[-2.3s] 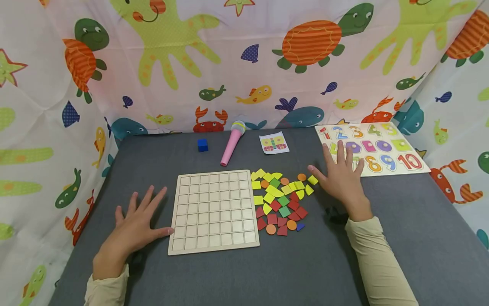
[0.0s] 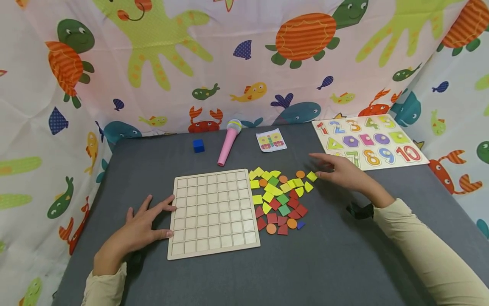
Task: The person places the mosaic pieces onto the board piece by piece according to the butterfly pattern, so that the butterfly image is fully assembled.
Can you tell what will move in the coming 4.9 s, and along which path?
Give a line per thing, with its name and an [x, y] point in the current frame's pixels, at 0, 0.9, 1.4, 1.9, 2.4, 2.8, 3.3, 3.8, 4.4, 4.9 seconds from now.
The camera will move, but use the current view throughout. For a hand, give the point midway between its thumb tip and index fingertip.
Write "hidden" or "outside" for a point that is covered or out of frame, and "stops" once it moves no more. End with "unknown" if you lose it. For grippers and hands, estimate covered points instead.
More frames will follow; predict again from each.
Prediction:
yellow quarter-circle tile: [309, 187] [309, 187] [309, 187] [308, 187] [306, 184] [289, 182] [246, 182] [207, 184] [181, 189] [181, 193]
right hand: [313, 166] [311, 176] [310, 176] [306, 185] [307, 183] [289, 179] [247, 180] [211, 182] [185, 186] [184, 189]

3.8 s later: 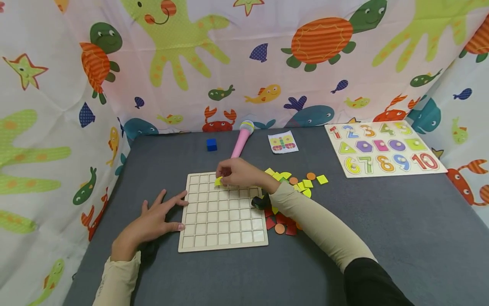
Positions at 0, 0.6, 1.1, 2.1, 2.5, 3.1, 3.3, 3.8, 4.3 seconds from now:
yellow quarter-circle tile: [219, 181] [193, 185] stops
yellow square tile: [270, 172] [270, 172] [270, 172] [270, 172] [270, 172] [270, 172] [268, 173] [272, 166] [251, 161]
right hand: [222, 179] [197, 183] [196, 185] [224, 180] [247, 172] [269, 172] [269, 172] [270, 167] [253, 159]

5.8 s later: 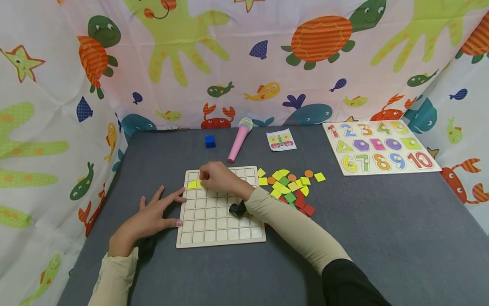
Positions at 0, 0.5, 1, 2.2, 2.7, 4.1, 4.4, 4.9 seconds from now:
yellow quarter-circle tile: [261, 173] [261, 173] hidden [261, 173] [265, 167] [209, 180] stops
right hand: [204, 182] [211, 179] [231, 174] [263, 172] [265, 166] [212, 178] [213, 181] [217, 182]

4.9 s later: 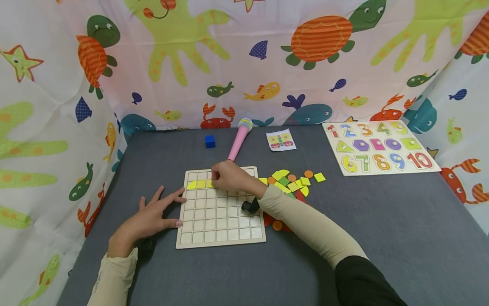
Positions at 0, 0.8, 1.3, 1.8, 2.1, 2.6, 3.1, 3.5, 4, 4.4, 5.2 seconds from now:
orange round tile: [292, 178] hidden hidden [291, 177] [290, 176] [261, 169] [228, 177] [220, 182] stops
right hand: [216, 182] [260, 171] [287, 175] [291, 178] [290, 173] [262, 168] [231, 175] [222, 180] [226, 181] [246, 176] [274, 179]

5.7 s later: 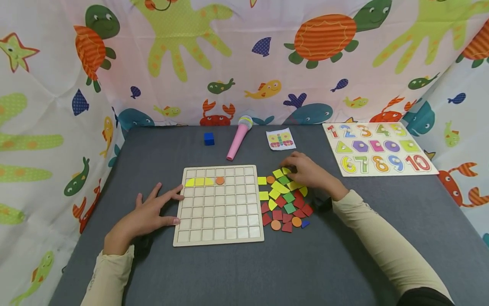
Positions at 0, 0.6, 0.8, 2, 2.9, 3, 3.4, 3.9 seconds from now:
yellow quarter-circle tile: [286, 170] [279, 165] [270, 163] [229, 171] [230, 181] stops
right hand: [285, 171] [279, 163] [269, 162] [231, 171] [232, 182] [233, 182] [244, 181] [272, 175]

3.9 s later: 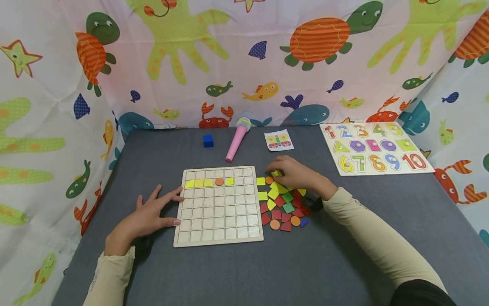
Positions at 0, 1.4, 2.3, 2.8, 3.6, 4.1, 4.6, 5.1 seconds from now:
yellow square tile: [276, 173] [251, 171] [238, 181] stops
right hand: [271, 176] [253, 169] [239, 179] [246, 182] [278, 179] [296, 174] [314, 174] [315, 177]

